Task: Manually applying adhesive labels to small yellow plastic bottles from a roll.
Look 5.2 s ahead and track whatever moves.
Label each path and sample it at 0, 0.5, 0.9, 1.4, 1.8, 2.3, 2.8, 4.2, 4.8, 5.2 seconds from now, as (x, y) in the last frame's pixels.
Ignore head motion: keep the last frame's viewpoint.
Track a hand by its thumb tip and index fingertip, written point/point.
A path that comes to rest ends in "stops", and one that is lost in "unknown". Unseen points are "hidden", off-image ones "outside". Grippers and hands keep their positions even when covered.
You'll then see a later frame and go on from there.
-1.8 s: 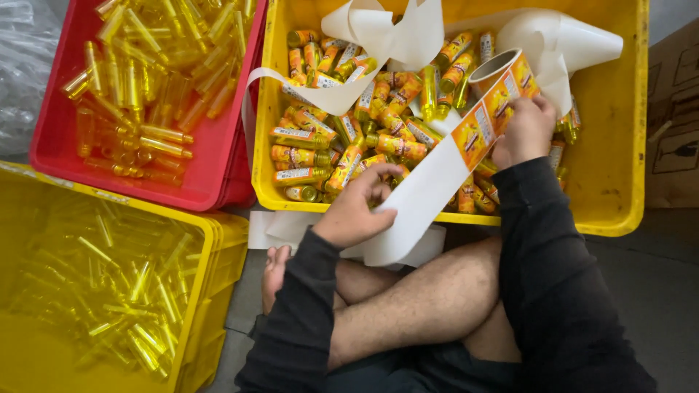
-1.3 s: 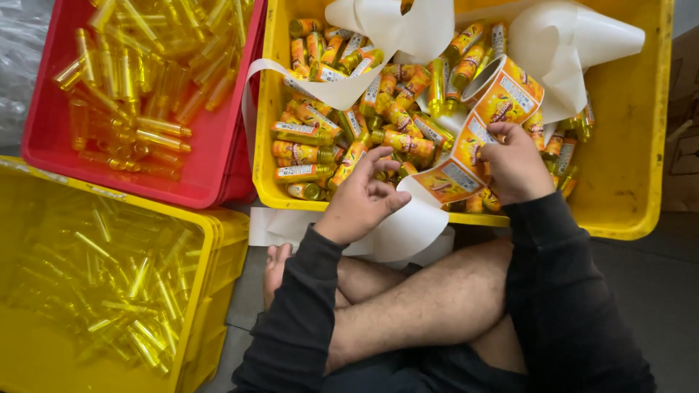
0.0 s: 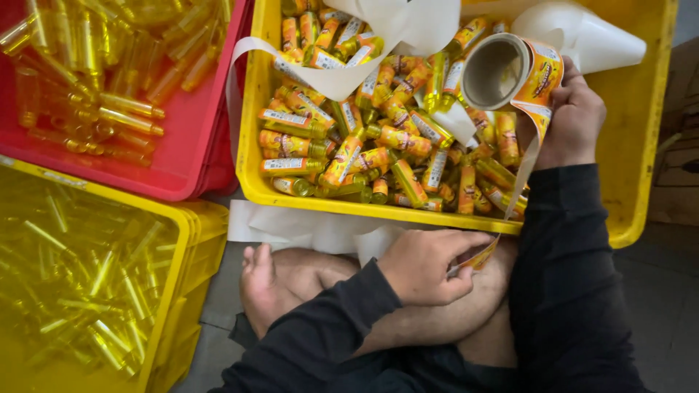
roll of orange labels: (511, 72) (524, 67) (518, 55) (513, 51) (506, 60) (513, 71) (524, 76) (522, 80) stops
orange Passion label: hidden hidden hidden hidden hidden hidden (429, 173) (538, 127) (371, 187) (408, 146)
left hand: (467, 271)/(488, 239) (441, 249)/(434, 250) (431, 239)/(436, 233) (430, 242)/(436, 236) (430, 246)/(438, 230) (402, 227)/(416, 205) (396, 207)/(404, 203) (403, 220)/(391, 187) (360, 202)/(326, 139) (370, 200)/(350, 147)
right hand: (558, 102)/(559, 58) (556, 95)/(571, 50) (547, 84)/(577, 48) (509, 91)/(515, 71) (506, 93)/(516, 63) (477, 124)/(490, 97) (410, 211)/(415, 193) (563, 148)/(568, 138) (380, 208)/(414, 138) (443, 139)/(441, 144)

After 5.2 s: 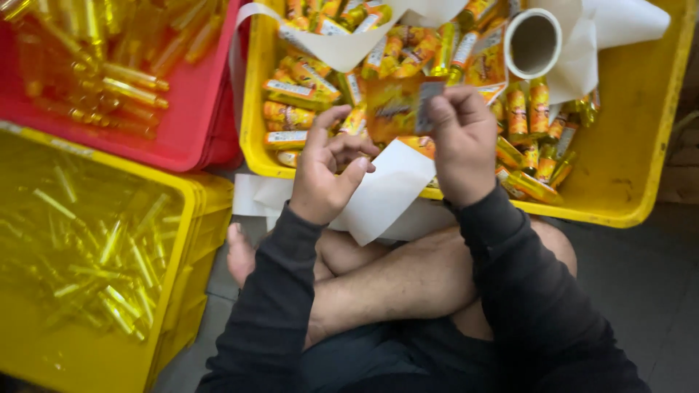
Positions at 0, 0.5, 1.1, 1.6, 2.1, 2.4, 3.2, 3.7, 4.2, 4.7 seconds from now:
orange Passion label: (404, 107) (342, 119) (182, 107) (150, 97) (314, 151) (362, 131) (392, 122) (383, 130) stops
small yellow plastic bottle: hidden hidden hidden hidden (134, 76) (222, 108) (347, 113) (349, 118) (353, 121) (358, 125)
left hand: (364, 162)/(345, 108) (311, 135)/(304, 118) (202, 117)/(199, 105) (155, 65)/(149, 78) (156, 81)/(141, 77) (241, 113)/(224, 90) (349, 129)/(347, 94) (336, 132)/(358, 99) (339, 134)/(358, 102) (359, 142)/(367, 111)
right hand: (440, 99)/(438, 104) (362, 122)/(366, 108) (189, 100)/(193, 98) (164, 94)/(167, 78) (334, 153)/(334, 129) (380, 134)/(388, 113) (401, 123)/(417, 100) (388, 130)/(405, 107) (385, 133)/(402, 110) (385, 135)/(400, 110)

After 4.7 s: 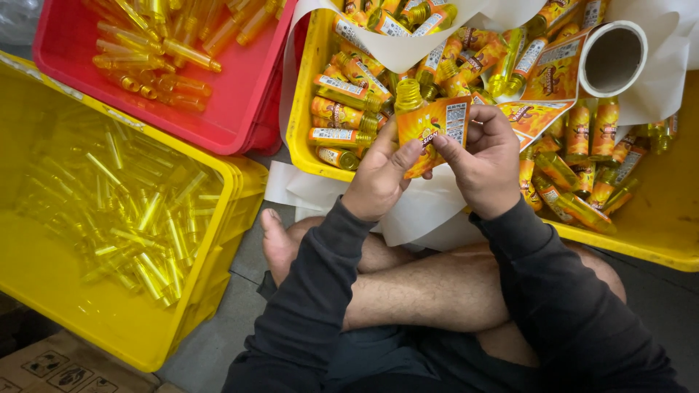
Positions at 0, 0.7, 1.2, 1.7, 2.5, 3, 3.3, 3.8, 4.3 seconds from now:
orange Passion label: (433, 135) (437, 144) (433, 147) (434, 146) (436, 148) (438, 151) (436, 150) (421, 151) (413, 143)
small yellow plastic bottle: (412, 127) (422, 135) (419, 139) (422, 139) (425, 143) (430, 145) (433, 144) (417, 146) (405, 143)
left hand: (411, 145)/(422, 112) (425, 153)/(441, 114) (405, 139)/(439, 116) (420, 152)/(435, 116) (430, 156)/(434, 137) (430, 160)/(435, 122) (429, 165)/(427, 123) (425, 159)/(426, 120) (411, 155)/(395, 131)
right hand: (439, 139)/(458, 114) (470, 115)/(457, 128) (465, 120)/(455, 134) (470, 119)/(459, 131) (466, 120)/(455, 134) (463, 120)/(455, 137) (454, 126)/(449, 143) (430, 141)/(438, 123) (424, 161)/(435, 123)

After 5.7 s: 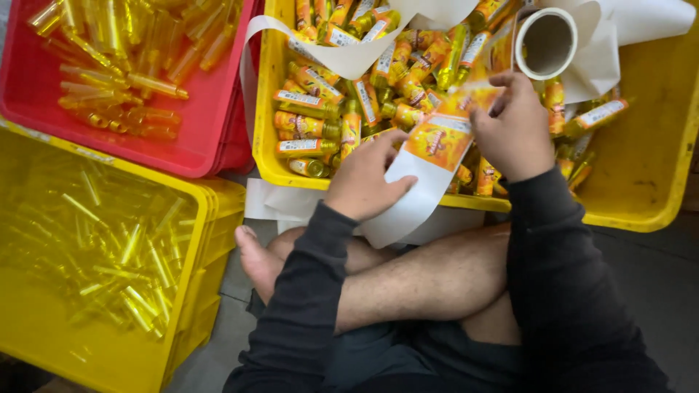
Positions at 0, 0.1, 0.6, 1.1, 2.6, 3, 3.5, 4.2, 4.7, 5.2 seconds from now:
roll of orange labels: (544, 45) (546, 48) (538, 70) (537, 74) (553, 59) (552, 59) (544, 60) (535, 52) (531, 32) (531, 32)
orange Passion label: (439, 142) (433, 135) (411, 158) (418, 134) (417, 126) (421, 135) (415, 135) (577, 70) (314, 152) (206, 93)
left hand: (408, 181)/(405, 139) (396, 172)/(390, 127) (389, 166)/(377, 117) (396, 169)/(390, 121) (387, 150)/(376, 111) (399, 165)/(393, 119) (397, 162)/(397, 121) (371, 163)/(351, 118) (296, 167)/(254, 115) (188, 113)/(185, 96)
right hand: (477, 108)/(496, 83) (476, 106)/(485, 86) (457, 120)/(484, 88) (413, 157)/(416, 146) (407, 161)/(410, 115) (418, 154)/(410, 141) (425, 148)/(409, 147) (590, 109)/(587, 92) (330, 143)/(338, 153) (209, 82)/(214, 80)

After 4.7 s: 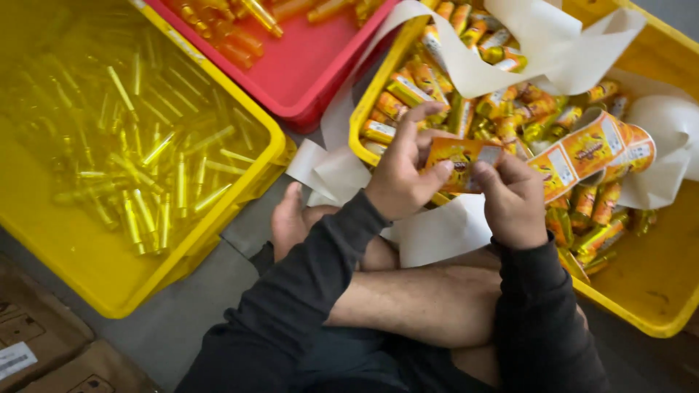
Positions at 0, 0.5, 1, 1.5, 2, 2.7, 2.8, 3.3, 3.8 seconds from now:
orange Passion label: (463, 165) (380, 60) (330, 57) (340, 64) (594, 158) (543, 166) (537, 166) (529, 174) (525, 173)
small yellow plastic bottle: hidden hidden hidden (264, 19) (426, 61) (511, 142) stops
left hand: (448, 171)/(436, 107) (332, 64)/(335, 47) (274, 22)/(255, 5) (293, 28)/(276, 24) (429, 86)/(427, 48) (511, 149)/(507, 115) (502, 144)/(506, 115) (493, 144)/(505, 119) (497, 134)/(513, 118)
right hand: (474, 164)/(473, 175) (395, 52)/(396, 53) (343, 53)/(324, 44) (357, 57)/(351, 57) (610, 169)/(620, 152) (554, 169)/(557, 158) (547, 167)/(551, 157) (538, 172)/(541, 161) (533, 170)/(536, 161)

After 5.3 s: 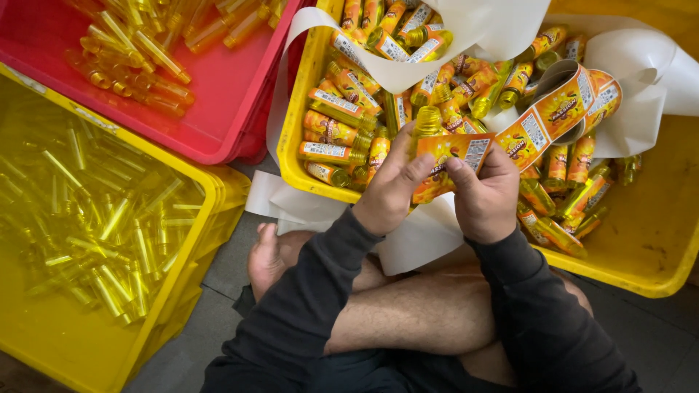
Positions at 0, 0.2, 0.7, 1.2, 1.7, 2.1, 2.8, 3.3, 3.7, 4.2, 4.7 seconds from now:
roll of orange labels: (584, 103) (584, 103) (584, 103) (584, 103) (584, 103) (584, 103) (584, 103) (583, 110) (599, 120) (572, 136) (579, 142)
orange Passion label: (451, 165) (450, 165) (457, 174) (448, 179) (455, 181) (461, 185) (456, 183) (569, 220) (652, 247) stops
small yellow plastic bottle: (428, 151) (431, 155) (438, 163) (428, 168) (447, 172) (459, 175) (445, 181) (561, 219) (646, 247) stops
left hand: (425, 161)/(431, 118) (442, 200)/(435, 131) (449, 221)/(441, 131) (391, 142)/(447, 126) (446, 198)/(446, 137) (448, 199)/(448, 158) (426, 185)/(424, 163) (453, 217)/(456, 165) (454, 195)/(445, 145) (455, 195)/(441, 148) (450, 203)/(475, 149)
right hand: (458, 162)/(459, 154) (488, 154)/(472, 164) (494, 159)/(468, 166) (481, 162)/(463, 175) (482, 154)/(462, 173) (476, 155)/(461, 169) (432, 184)/(437, 152) (539, 154)/(585, 128) (538, 157)/(579, 130) (457, 210)/(474, 183) (481, 194)/(477, 183)

